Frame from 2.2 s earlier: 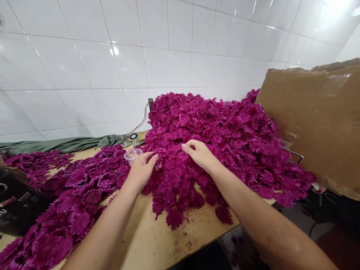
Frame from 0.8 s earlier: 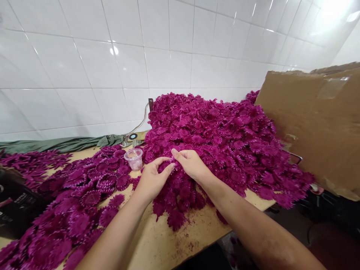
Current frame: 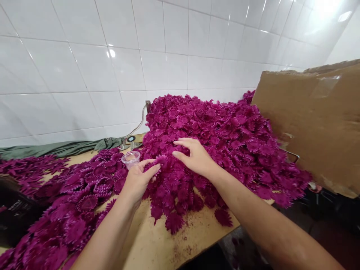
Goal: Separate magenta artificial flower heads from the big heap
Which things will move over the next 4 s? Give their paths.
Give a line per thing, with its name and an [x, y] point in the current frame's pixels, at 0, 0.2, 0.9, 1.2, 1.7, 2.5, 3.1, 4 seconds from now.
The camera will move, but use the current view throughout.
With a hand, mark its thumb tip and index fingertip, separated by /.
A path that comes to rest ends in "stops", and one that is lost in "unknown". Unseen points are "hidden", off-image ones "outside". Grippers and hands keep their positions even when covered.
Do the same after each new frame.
small stack of magenta flower heads: [157, 164] [161, 165] [164, 163] [160, 162] [169, 166] [156, 163] [162, 170] [162, 171]
left hand: [164, 166]/[159, 162] [165, 168]/[160, 166] [170, 169]/[165, 161] [166, 166]/[161, 166] [173, 169]/[170, 168] [163, 164]/[156, 158] [167, 163]/[160, 177] [170, 169]/[164, 177]
right hand: [172, 153]/[172, 145] [164, 167]/[162, 167] [164, 158]/[176, 170] [175, 150]/[186, 161] [173, 160]/[176, 164] [184, 147]/[188, 150] [157, 173]/[156, 170] [164, 166]/[164, 155]

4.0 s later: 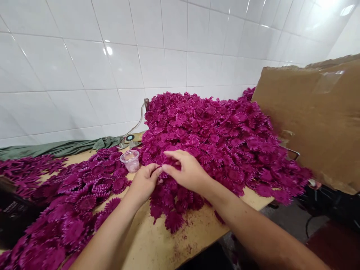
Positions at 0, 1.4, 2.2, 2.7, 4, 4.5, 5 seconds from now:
right hand: [163, 165]/[163, 153] [187, 146]/[185, 143] [167, 169]/[167, 167] [180, 153]/[178, 148] [174, 154]/[172, 154] [158, 175]/[157, 171] [186, 149]/[183, 142]

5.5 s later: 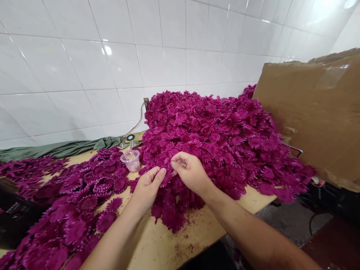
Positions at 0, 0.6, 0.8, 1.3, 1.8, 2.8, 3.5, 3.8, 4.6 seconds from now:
small stack of magenta flower heads: [167, 170] [163, 173] [166, 174] [163, 173] [164, 175] [154, 179] [176, 167] [184, 169] hidden
left hand: [170, 169]/[162, 183] [167, 168]/[161, 184] [170, 170]/[164, 182] [169, 173]/[161, 184] [166, 170]/[163, 184] [154, 170]/[150, 187] [176, 166]/[176, 164] [193, 167]/[187, 175] [168, 203]/[155, 172]
right hand: [173, 161]/[173, 162] [160, 181]/[158, 176] [168, 168]/[168, 169] [165, 170]/[162, 165] [165, 169]/[171, 168] [185, 153]/[188, 153] [179, 165]/[188, 169] [180, 173]/[196, 176] [219, 208]/[224, 167]

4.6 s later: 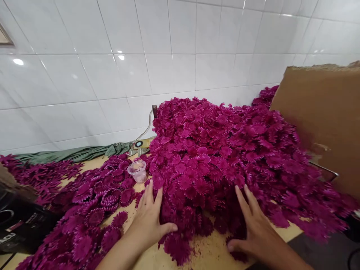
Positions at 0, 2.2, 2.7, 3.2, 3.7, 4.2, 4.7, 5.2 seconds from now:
handful of magenta flower heads: hidden [181, 92] [186, 97] [191, 101] hidden hidden hidden hidden
magenta flower head bunch: hidden hidden hidden [164, 184] [166, 199] [154, 199] [171, 196] [190, 209]
left hand: [172, 222]/[161, 185] [179, 195]/[181, 177] [179, 196]/[180, 183] [165, 199]/[169, 202] [163, 208]/[168, 201] [144, 207]/[152, 202] [165, 194]/[162, 213] [189, 203]/[185, 215]
right hand: [229, 234]/[236, 186] [184, 102]/[185, 102] unknown

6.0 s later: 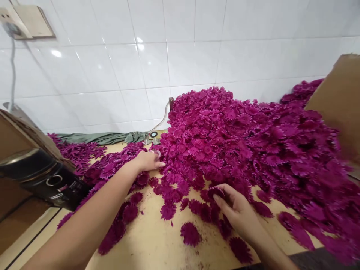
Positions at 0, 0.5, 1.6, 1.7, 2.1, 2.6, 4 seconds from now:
magenta flower head bunch: [215, 194] [212, 199] [190, 187] [184, 189] [192, 208] [191, 203] [227, 196]
left hand: [165, 163]/[157, 164] [163, 164]/[155, 167] [197, 185]/[191, 185] [192, 191]/[187, 190] [192, 212]/[195, 208] [190, 203]/[196, 204] [158, 157]/[156, 154]
right hand: [213, 194]/[211, 194] [208, 200]/[205, 200] [204, 175]/[205, 175] [178, 159]/[181, 159] [150, 158]/[150, 148] [150, 160]/[149, 155] [223, 193]/[221, 198]

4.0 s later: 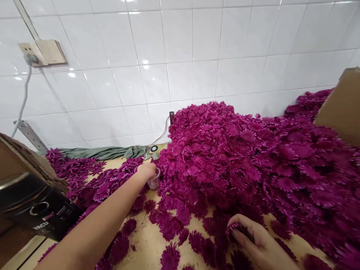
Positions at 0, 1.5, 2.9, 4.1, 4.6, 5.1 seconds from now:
magenta flower head bunch: [235, 231] [225, 234] hidden hidden hidden hidden
left hand: [157, 176]/[155, 172] [157, 171]/[157, 172] [158, 168]/[155, 172] [234, 196]/[247, 199] [235, 193]/[252, 187] [245, 190]/[266, 182]
right hand: [229, 228]/[228, 234] [220, 220]/[223, 235] [213, 216]/[211, 213] [230, 189]/[225, 180] [259, 181]/[227, 170] [257, 177]/[223, 168]

